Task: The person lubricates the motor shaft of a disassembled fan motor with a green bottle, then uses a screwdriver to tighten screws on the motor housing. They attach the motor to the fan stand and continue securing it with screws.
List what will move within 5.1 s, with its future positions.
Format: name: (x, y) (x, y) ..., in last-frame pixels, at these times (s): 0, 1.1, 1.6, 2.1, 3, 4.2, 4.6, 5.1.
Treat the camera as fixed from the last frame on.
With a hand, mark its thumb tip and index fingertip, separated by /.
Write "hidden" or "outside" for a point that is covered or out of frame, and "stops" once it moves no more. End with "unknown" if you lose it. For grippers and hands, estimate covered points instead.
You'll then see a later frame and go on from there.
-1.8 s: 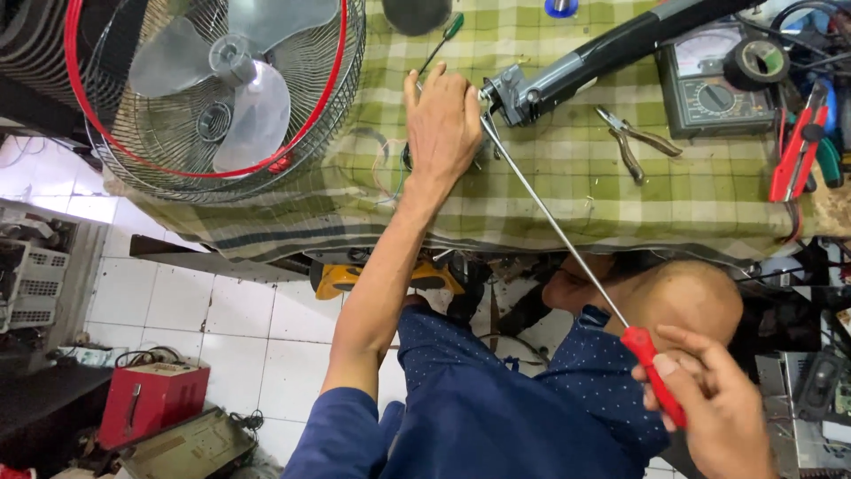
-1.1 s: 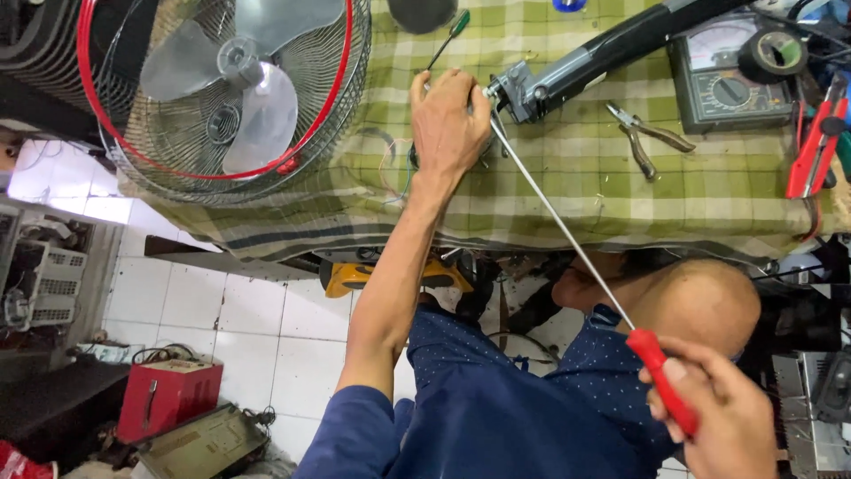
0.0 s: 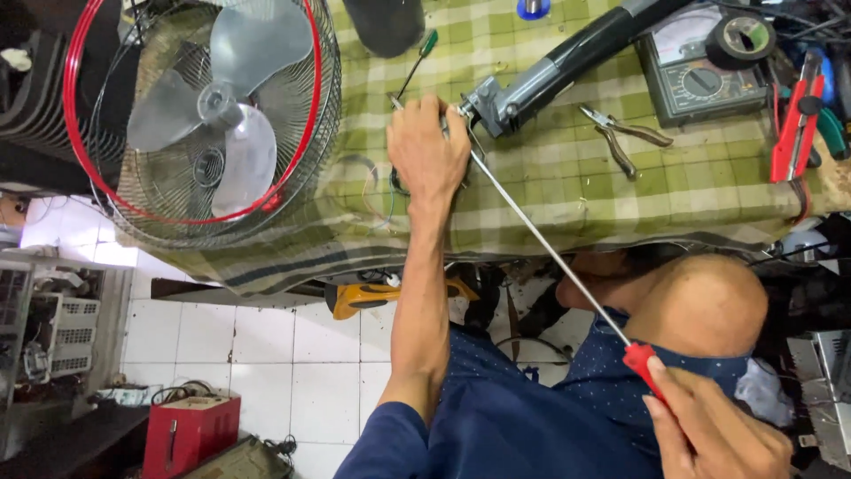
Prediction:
long red-handled screwdriver: (596, 305) (611, 300) (725, 267) (770, 268) (512, 129) (498, 141) (500, 143) (522, 140)
left hand: (447, 112)/(444, 122) (453, 105)/(444, 123) outside outside (451, 200)/(457, 194) (457, 193)/(463, 193) (453, 195)/(459, 192) (456, 196)/(459, 187)
right hand: (660, 384)/(650, 358) (674, 387)/(677, 340) (703, 374)/(700, 353) (721, 398)/(710, 375) (478, 191)/(474, 187) (468, 209)/(471, 198) stops

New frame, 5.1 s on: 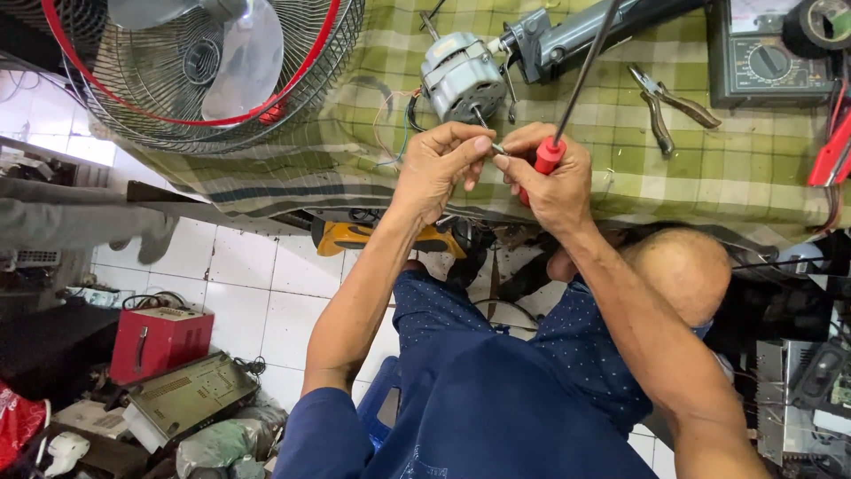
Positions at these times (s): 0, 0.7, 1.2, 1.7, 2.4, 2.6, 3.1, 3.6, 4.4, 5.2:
long red-handled screwdriver: (576, 90) (598, 95) (549, 106) (501, 88) (488, 65) (367, 77) (395, 67) (415, 57) (587, 274) (606, 254)
silver fan motor: (463, 76) (463, 76) (463, 76) (463, 76) (486, 76) (485, 69) (483, 66) (479, 62) (498, 78) (494, 76)
small metal screw: (497, 148) (504, 150) (484, 174) (462, 149) hidden hidden hidden hidden hidden hidden
left hand: (486, 143)/(490, 134) (497, 150)/(499, 137) (481, 179)/(485, 167) (448, 155)/(449, 145) (450, 106)/(446, 92) (444, 106)/(447, 91) (449, 88)/(452, 74) (451, 84)/(452, 76) (455, 95)/(453, 78) (442, 78)/(441, 67)
right hand: (496, 156)/(508, 150) (503, 161)/(517, 153) (485, 185)/(492, 166) (469, 160)/(471, 149) (483, 114)/(499, 111) (461, 99)/(470, 102) (456, 97)/(477, 99) (461, 96)/(490, 87) (635, 363)/(650, 334) (670, 339)/(675, 325)

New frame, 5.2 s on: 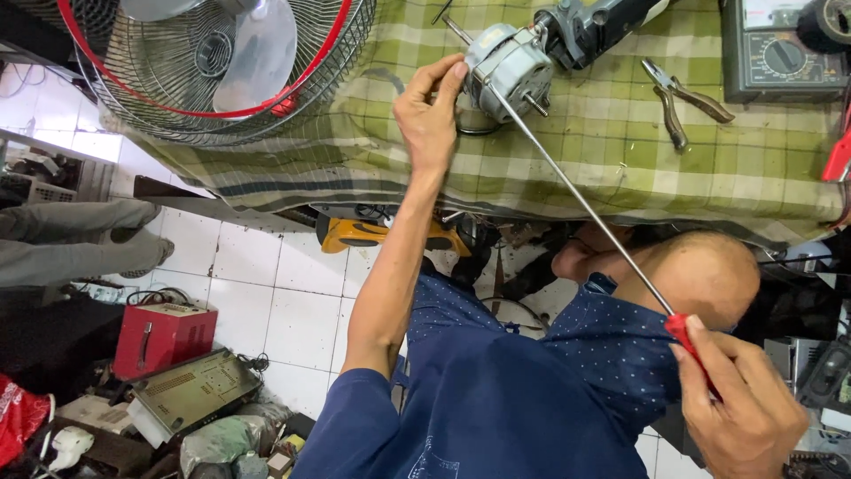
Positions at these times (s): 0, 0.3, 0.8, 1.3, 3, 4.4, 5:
long red-handled screwdriver: (621, 249) (631, 247) (635, 245) (640, 253) hidden (654, 271) (651, 265)
left hand: (458, 72)/(456, 60) (468, 67)/(464, 59) (466, 69)/(468, 62) (467, 63)/(469, 60) (468, 72)/(469, 61) (470, 72)/(471, 61) (471, 72)/(476, 58)
right hand: (686, 334)/(692, 319) (702, 335)/(708, 315) (704, 339)/(715, 314) (702, 348)/(715, 318) unknown

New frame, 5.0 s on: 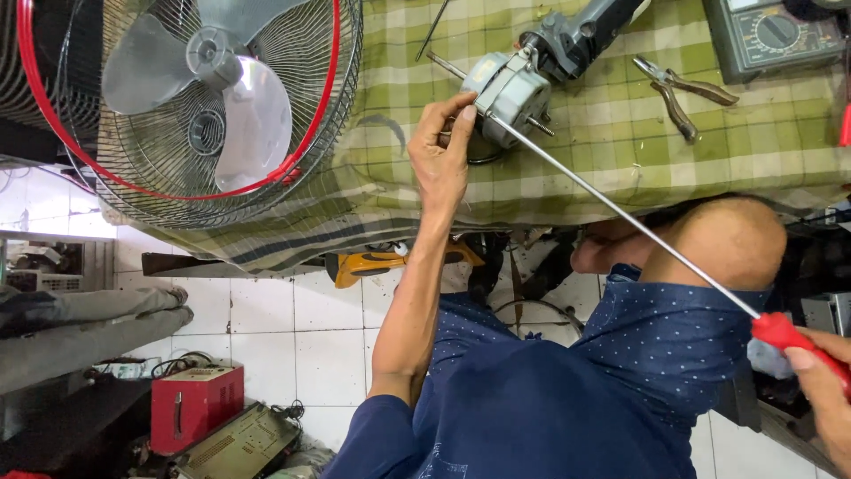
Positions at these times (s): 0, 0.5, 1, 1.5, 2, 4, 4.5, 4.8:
long red-handled screwdriver: (678, 257) (669, 279) (666, 273) (653, 277) (628, 295) hidden (518, 147) (635, 194)
green-handled pliers: hidden outside outside outside outside hidden (657, 245) (406, 148)
left hand: (469, 112)/(470, 96) (476, 105)/(475, 100) (477, 101)/(477, 103) (489, 75)/(470, 54) (495, 73)/(504, 61) (661, 202)/(664, 174) (671, 243)/(672, 206) (386, 118)/(398, 113)
right hand: (789, 355)/(785, 332) (756, 382)/(771, 336) (764, 375)/(770, 350) (750, 377)/(758, 350) (720, 368)/(694, 336) unknown

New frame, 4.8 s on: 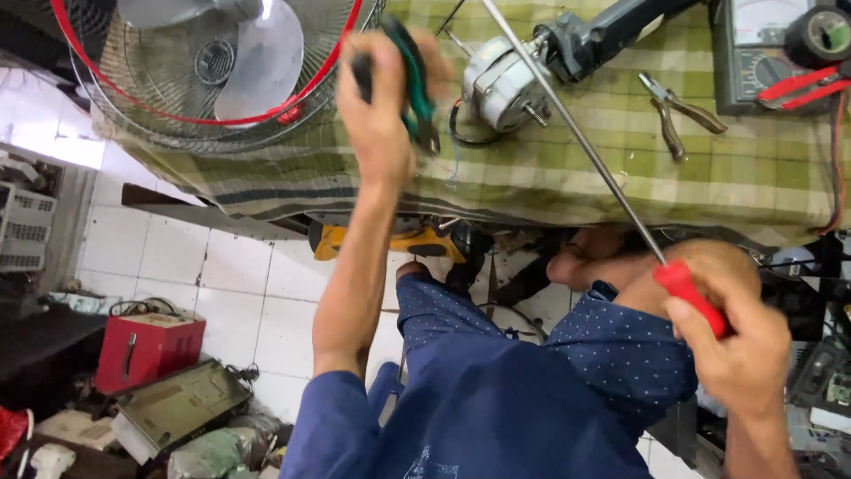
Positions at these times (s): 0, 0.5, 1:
long red-handled screwdriver: (618, 194) (617, 266) (609, 258)
green-handled pliers: (410, 88) (422, 40) (429, 46)
left hand: (395, 52)/(408, 54) (383, 2)/(397, 1) (378, 23)/outside
right hand: (676, 300)/(680, 270) (668, 359)/(675, 333) (661, 346)/(666, 321)

